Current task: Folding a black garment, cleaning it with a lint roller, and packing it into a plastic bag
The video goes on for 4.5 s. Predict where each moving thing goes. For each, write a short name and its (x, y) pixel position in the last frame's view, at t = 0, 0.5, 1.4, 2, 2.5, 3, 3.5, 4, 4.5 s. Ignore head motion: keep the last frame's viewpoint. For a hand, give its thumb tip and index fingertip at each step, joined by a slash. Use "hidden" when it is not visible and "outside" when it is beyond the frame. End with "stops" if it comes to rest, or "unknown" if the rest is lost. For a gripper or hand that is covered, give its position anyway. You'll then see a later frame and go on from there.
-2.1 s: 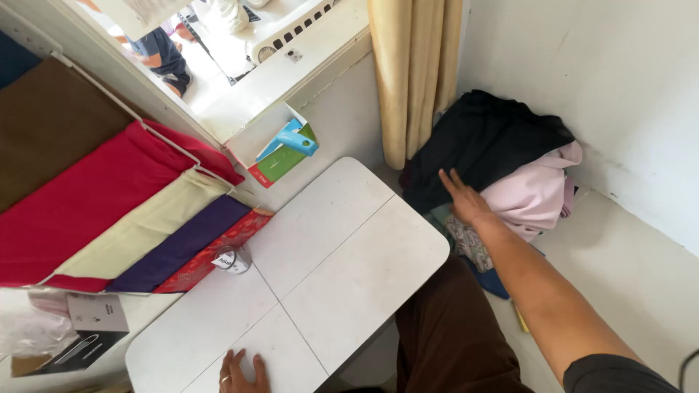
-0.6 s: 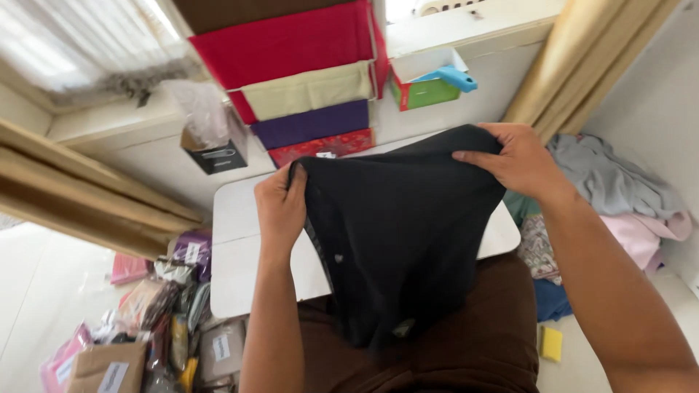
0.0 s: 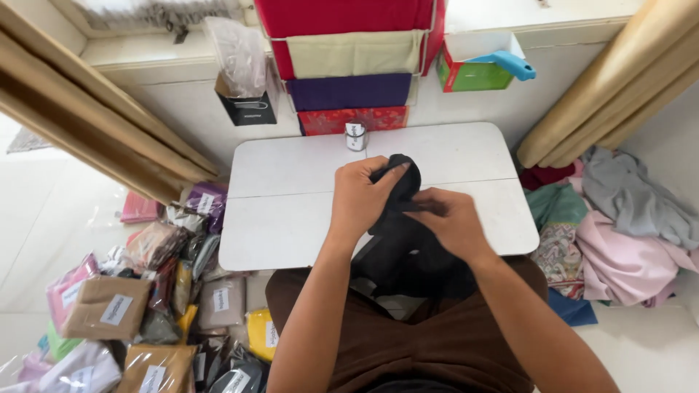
black garment: (404, 240) (410, 236) (381, 232) (338, 229) (356, 228) (359, 236) (356, 238) (365, 241) (372, 241)
left hand: (403, 167)/(402, 176) (380, 195)/(377, 199) (313, 201)/(315, 199) (170, 195)/(167, 197) (193, 216)/(189, 214) (226, 232)/(222, 233) (211, 247)/(208, 243) (224, 254)/(224, 251) (238, 254)/(238, 248)
right hand: (403, 216)/(407, 204) (427, 199)/(436, 189) (472, 181)/(459, 166) (504, 175)/(504, 166) (532, 155)/(532, 153) (544, 144)/(537, 149) (537, 149)/(538, 127) (543, 154)/(555, 134) (561, 146)/(572, 109)

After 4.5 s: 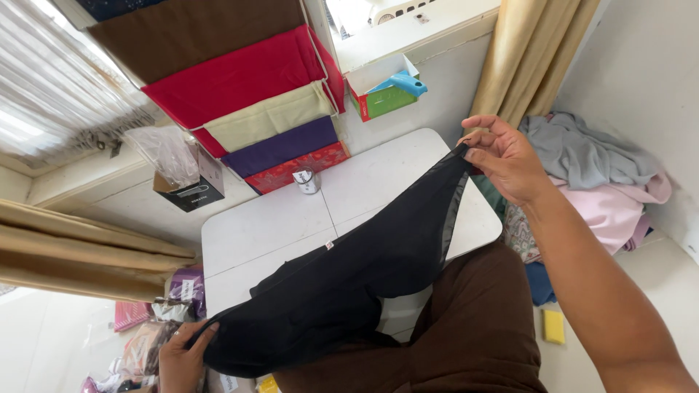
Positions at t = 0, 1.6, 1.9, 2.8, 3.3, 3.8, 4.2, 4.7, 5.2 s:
black garment: (344, 278) (381, 230) (379, 271) (389, 295) (388, 299) (384, 291) (399, 291) stops
left hand: (214, 330)/(214, 324) (170, 314)/(158, 307) (218, 290)/(190, 272) (354, 283)/(347, 274) (342, 276)/(340, 273) (346, 290)/(338, 285) (387, 293)/(382, 284) (377, 299)/(374, 295) (377, 300)/(376, 297)

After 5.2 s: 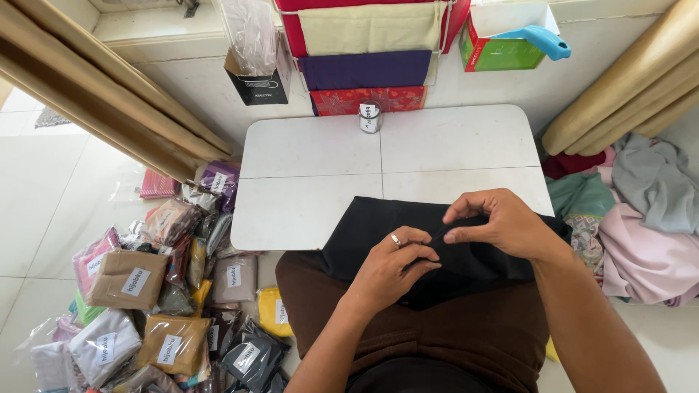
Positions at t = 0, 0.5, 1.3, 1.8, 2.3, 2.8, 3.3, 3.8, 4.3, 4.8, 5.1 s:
black garment: (453, 257) (444, 253) (420, 202) (430, 215) (454, 226) (445, 234) (323, 224) (387, 129) (400, 112) (402, 136) (396, 165)
left hand: (435, 260)/(435, 257) (424, 252)/(423, 248) (153, 145)/(151, 149) (336, 204)/(338, 205) (406, 228)/(399, 226) (388, 249)/(387, 245) (147, 189)/(141, 173) (152, 41)/(147, 34) (155, 65)/(153, 67) (119, 57)/(122, 52) (134, 55)/(128, 47)
right hand: (448, 241)/(445, 223) (450, 227)/(448, 204) unknown

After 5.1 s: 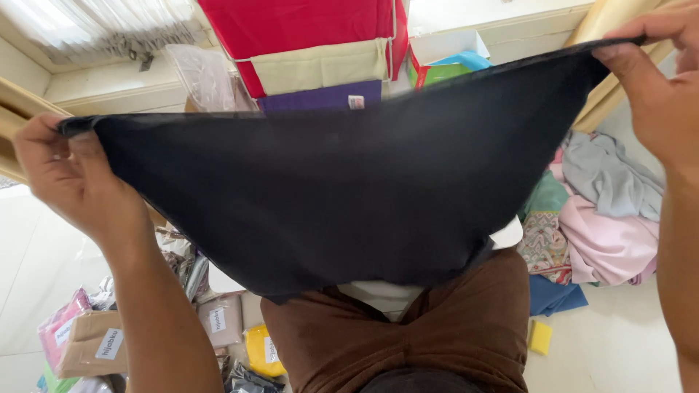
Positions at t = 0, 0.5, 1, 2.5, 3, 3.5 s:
black garment: (349, 196) (404, 229) (325, 151) (394, 233) (384, 182) (381, 200)
left hand: (82, 126)/(75, 121) (424, 172)/(406, 150) outside (414, 183)/(398, 192) (197, 196)/(166, 122) (160, 201)/(147, 170)
right hand: (589, 63)/(605, 51) (419, 145)/(412, 132) (430, 209)/(427, 206) (406, 175)/(405, 154) (577, 93)/(582, 78) (647, 130)/(637, 109)

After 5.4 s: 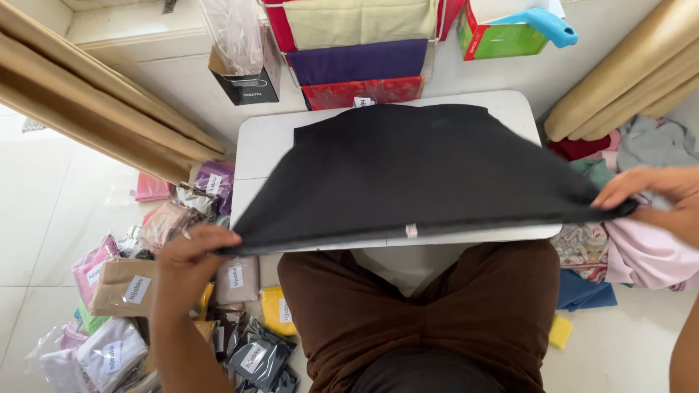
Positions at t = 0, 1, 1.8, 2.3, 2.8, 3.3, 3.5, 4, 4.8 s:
black garment: (399, 175) (400, 204) (402, 173) (393, 152) (400, 172) (396, 187) stops
left hand: (229, 250)/(232, 237) (267, 255)/(277, 247) (295, 132)/(291, 131) (305, 192)/(305, 177) (302, 228)/(303, 223) (328, 194)/(326, 174) (334, 180)/(308, 155) (284, 171)/(259, 157) (337, 214)/(321, 187)
right hand: (614, 225)/(598, 218) (544, 261)/(532, 258) (499, 130)/(501, 122) (488, 177)/(499, 160) (502, 220)/(498, 212) (473, 195)/(482, 172) (457, 191)/(472, 161) (458, 194)/(472, 165) (462, 179)/(480, 151)

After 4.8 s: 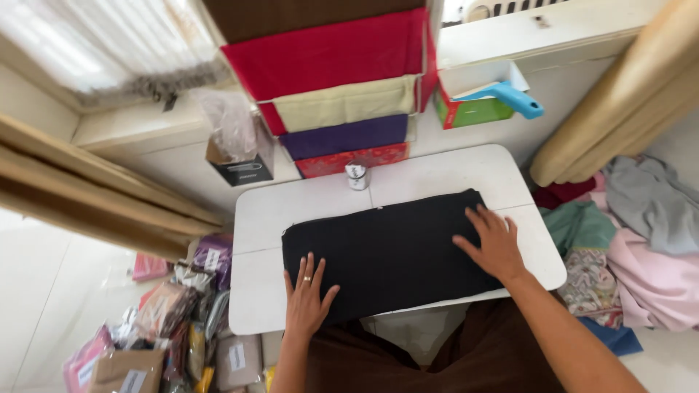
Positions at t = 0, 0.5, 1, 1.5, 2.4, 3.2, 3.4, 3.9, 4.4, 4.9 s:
blue-handled lint roller: (505, 96) (485, 79) (476, 71) (407, 217) (463, 208) (474, 267) (421, 272) (298, 298) (377, 254) (504, 235)
left hand: (338, 286)/(320, 260) (341, 285)/(320, 258) (335, 272)/(317, 249) (335, 282)/(317, 256) (332, 284)/(315, 258) (326, 283)/(312, 258) (292, 294)/(284, 273) (269, 319)/(267, 296) (306, 310)/(292, 289) (301, 313)/(289, 293)
right hand: (457, 241)/(470, 211) (484, 77)/(511, 51) (490, 75)/(493, 65) (427, 216)/(419, 206) (467, 227)/(472, 210) (501, 265)/(491, 262) (446, 272)/(438, 270) (315, 297)/(303, 300) (401, 253)/(386, 249) (543, 241)/(517, 233)

